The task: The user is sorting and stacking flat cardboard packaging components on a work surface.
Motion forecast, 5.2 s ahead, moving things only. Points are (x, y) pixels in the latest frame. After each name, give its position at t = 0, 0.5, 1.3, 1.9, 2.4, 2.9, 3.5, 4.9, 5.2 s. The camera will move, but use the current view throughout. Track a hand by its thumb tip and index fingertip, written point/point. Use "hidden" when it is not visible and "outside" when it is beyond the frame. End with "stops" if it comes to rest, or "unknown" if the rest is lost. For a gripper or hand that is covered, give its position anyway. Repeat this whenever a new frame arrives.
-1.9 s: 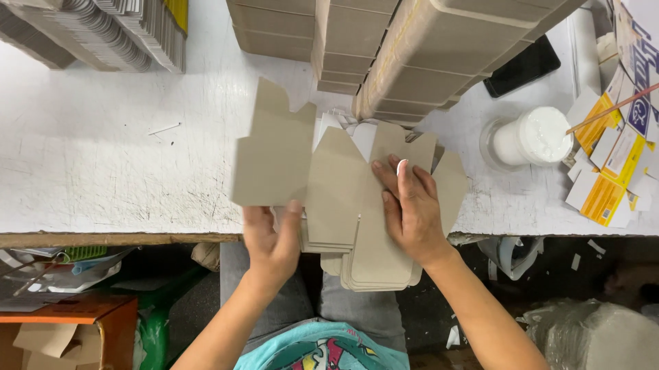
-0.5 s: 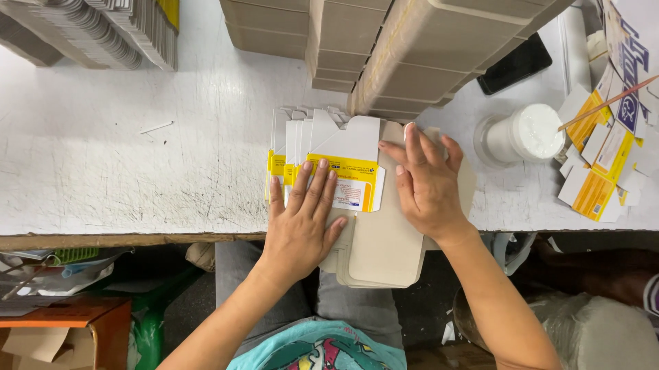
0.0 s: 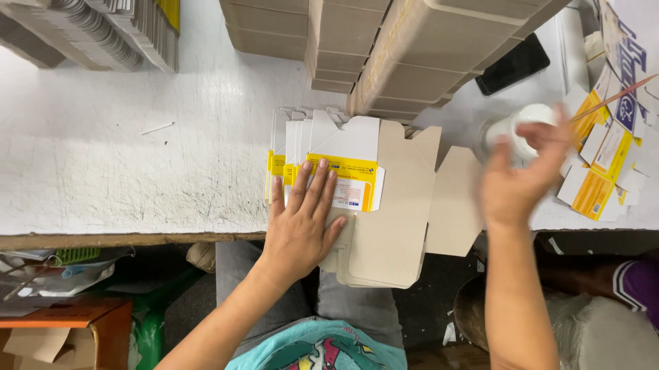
cardboard carton blank with yellow stripe: hidden hidden hidden hidden hidden (349, 212) (370, 203) (375, 196) (370, 196)
left hand: (343, 219)/(330, 172) (342, 217)/(328, 172) (345, 220)/(336, 173) (381, 227)/(381, 177) (380, 227)/(376, 179) (371, 227)/(365, 184) (353, 217)/(349, 167) (353, 216)/(342, 162) (352, 216)/(342, 162)
right hand: (493, 142)/(544, 109) (453, 203)/(497, 159) (386, 192)/(414, 152) (543, 112)/outside outside (384, 254)/(395, 208) (403, 224)/(442, 177) (471, 207)/(456, 185) (389, 189)/(379, 174)

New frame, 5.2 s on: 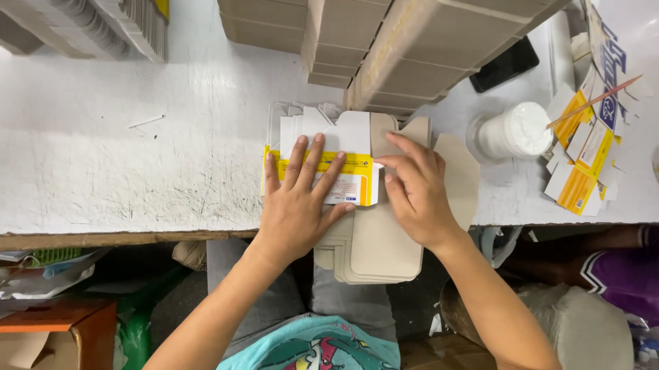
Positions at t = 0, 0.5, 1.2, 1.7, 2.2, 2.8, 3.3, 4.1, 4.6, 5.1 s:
cardboard carton blank with yellow stripe: hidden hidden hidden hidden hidden (357, 197) (365, 193) (368, 184) (375, 186) (369, 186)
left hand: (352, 207)/(341, 152) (353, 205)/(341, 152) (355, 207)/(343, 154) (376, 222)/(375, 172) (379, 221)/(377, 173) (371, 222)/(371, 180) (336, 209)/(346, 184) (355, 207)/(346, 145) stops
right hand: (389, 179)/(379, 165) (393, 192)/(378, 180) (408, 204)/(425, 163) (392, 196)/(417, 151) outside (417, 290)/(429, 250) (393, 219)/(418, 180) (390, 186)/(376, 168) (413, 228)/(399, 206) (391, 210)/(407, 162)

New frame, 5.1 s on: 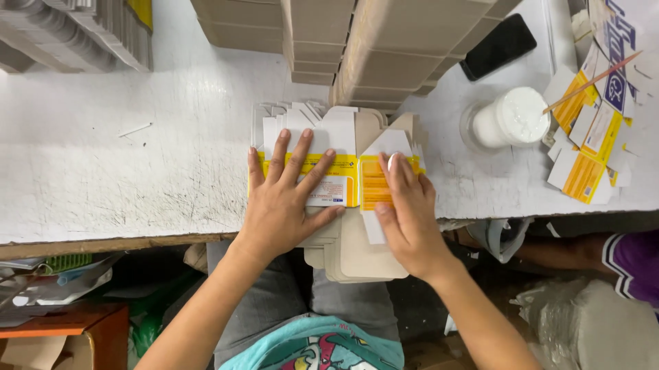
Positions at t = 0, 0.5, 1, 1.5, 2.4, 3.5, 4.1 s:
left hand: (342, 210)/(333, 151) (359, 218)/(346, 161) (364, 225)/(361, 174) (359, 223)/(354, 171) (350, 219)/(345, 151) (344, 207)/(333, 151) (349, 213)/(336, 154)

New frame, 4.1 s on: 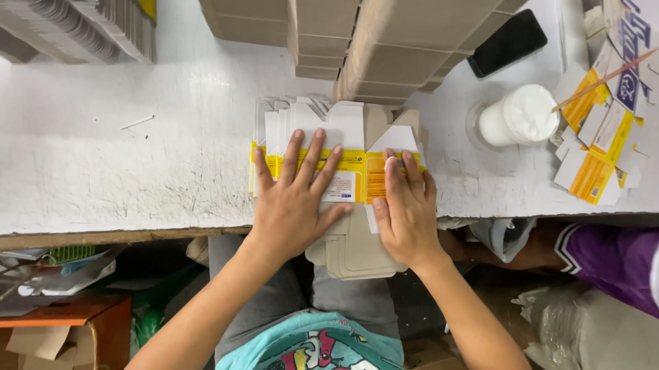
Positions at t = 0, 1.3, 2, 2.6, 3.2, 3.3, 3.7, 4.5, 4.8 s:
cardboard carton blank with yellow stripe: hidden hidden (338, 177) (362, 181) (357, 177) (360, 176) (364, 178) (355, 179) (353, 184)
left hand: (353, 210)/(341, 150) (374, 226)/(367, 174) (330, 211)/(334, 186) (344, 202)/(336, 148) (342, 200)/(336, 149) (343, 199)/(336, 149) (344, 199)/(339, 150) (367, 207)/(360, 155) (369, 211)/(366, 161)
right hand: (378, 200)/(392, 158) (642, 204)/outside (380, 216)/(396, 174) (379, 189)/(369, 151) (384, 200)/(365, 172) (393, 218)/(373, 189) (477, 198)/(486, 155) (378, 193)/(397, 150) (422, 170)/(487, 104)

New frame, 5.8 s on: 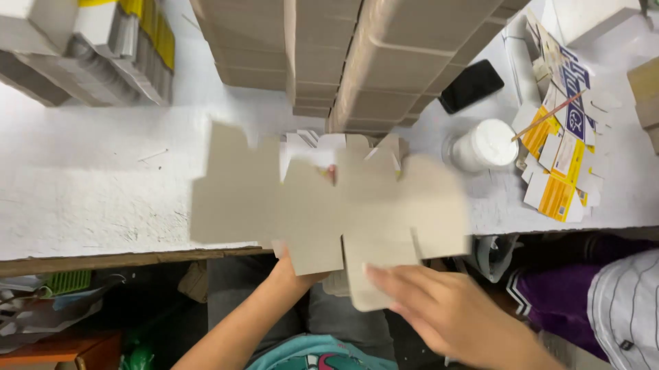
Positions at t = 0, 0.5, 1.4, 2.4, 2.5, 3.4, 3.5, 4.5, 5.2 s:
cardboard carton blank with yellow stripe: (335, 211) (333, 204) (366, 203) (358, 203) (355, 203) (361, 203) (361, 200) (351, 204) (347, 209)
left hand: (354, 230)/(348, 190) (339, 236)/(337, 204) (328, 211)/(320, 169) (344, 223)/(331, 172) (344, 223)/(331, 172) (345, 222)/(335, 174) (344, 222)/(334, 174) (369, 236)/(364, 186) (366, 237)/(361, 189)
right hand: (401, 304)/(382, 264) (371, 233)/(382, 196) (482, 173)/(503, 155) (379, 203)/(369, 185) (374, 198)/(364, 181) (452, 210)/(458, 179) (460, 207)/(469, 172) (377, 210)/(396, 167) (580, 105)/(627, 22)

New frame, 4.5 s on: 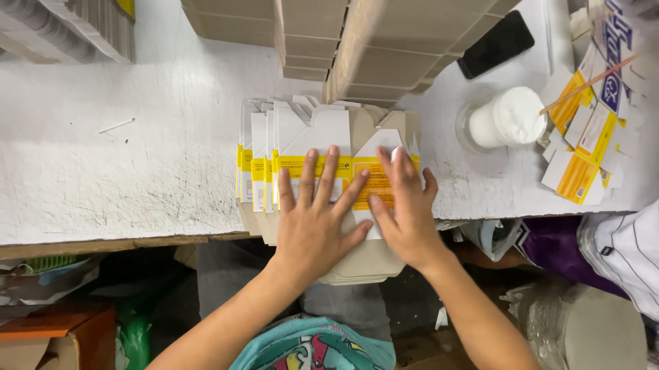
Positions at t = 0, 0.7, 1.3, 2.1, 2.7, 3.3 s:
cardboard carton blank with yellow stripe: hidden hidden (328, 203) (354, 187) (354, 187) (361, 188)
left hand: (370, 227)/(366, 170) (367, 229)/(362, 174) (358, 227)/(351, 182) (337, 214)/(322, 148) (337, 212)/(329, 154) (337, 211)/(330, 157)
right hand: (380, 196)/(405, 148) outside (366, 259)/(372, 211) (387, 212)/(398, 166) (382, 186)/(362, 165) (484, 216)/(492, 171)

